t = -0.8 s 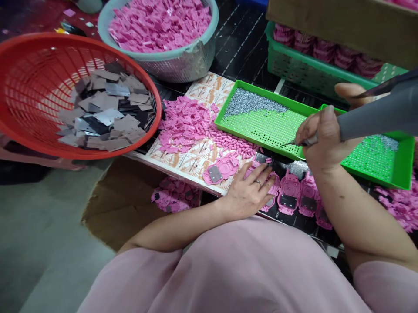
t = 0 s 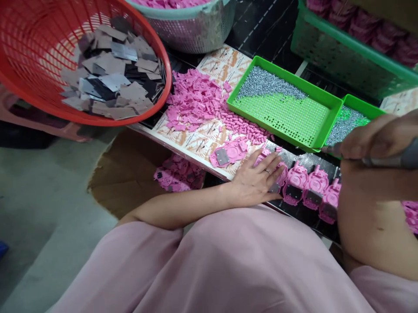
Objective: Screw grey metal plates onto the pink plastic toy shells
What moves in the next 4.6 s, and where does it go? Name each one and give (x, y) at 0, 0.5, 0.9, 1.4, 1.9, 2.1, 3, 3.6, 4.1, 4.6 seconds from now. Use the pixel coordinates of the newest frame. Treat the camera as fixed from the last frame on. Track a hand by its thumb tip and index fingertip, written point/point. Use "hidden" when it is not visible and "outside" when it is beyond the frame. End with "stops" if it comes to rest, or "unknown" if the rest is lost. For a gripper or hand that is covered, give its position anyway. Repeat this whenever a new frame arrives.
grey electric screwdriver: (392, 157) (366, 176) (363, 175) (403, 170) (413, 175) (408, 170) (397, 176) (394, 175) (401, 176) (400, 185)
left hand: (283, 196)/(284, 167) (282, 195)/(284, 170) (281, 195)/(282, 171) (282, 196)/(286, 168) (281, 167)/(282, 161) (283, 167)/(285, 160) (283, 164)/(278, 160) (282, 166)/(279, 160) (281, 174)/(283, 164) (284, 165)/(281, 160)
right hand: outside/(394, 153) (343, 158)/(325, 181) (315, 158)/(311, 176) (382, 148)/(352, 165) (367, 155)/(400, 133) (354, 151)/(389, 131) (336, 161)/(342, 138) (328, 162)/(358, 138) (331, 165)/(368, 142) (343, 166)/(370, 145)

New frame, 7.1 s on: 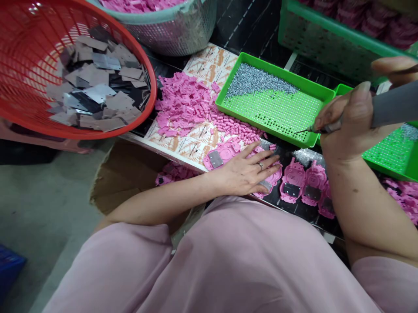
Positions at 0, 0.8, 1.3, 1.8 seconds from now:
grey electric screwdriver: hidden hidden (382, 176) (375, 170)

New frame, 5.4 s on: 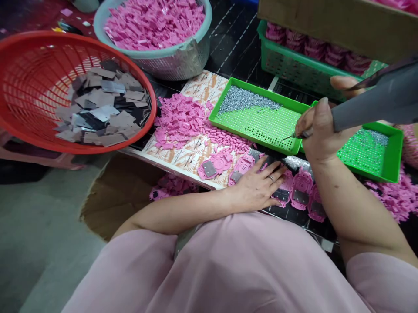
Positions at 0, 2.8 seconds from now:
grey electric screwdriver: (366, 106) (366, 117)
pink toy shell with black plate: (283, 189) (282, 178)
left hand: (284, 205)/(285, 177) (284, 192)/(286, 169)
right hand: (318, 99)/(327, 86) (323, 109)/(335, 101)

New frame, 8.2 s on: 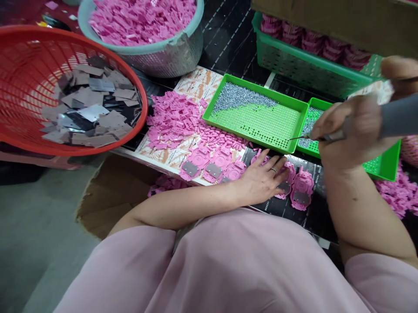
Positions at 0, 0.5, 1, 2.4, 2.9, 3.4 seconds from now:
grey electric screwdriver: (389, 120) (395, 131) (402, 145) outside (414, 186) (373, 106)
left hand: (284, 191)/(288, 170) (283, 190)/(286, 171) (283, 190)/(285, 170) (299, 206)/(306, 185) (296, 207)/(305, 182) (296, 208)/(301, 183)

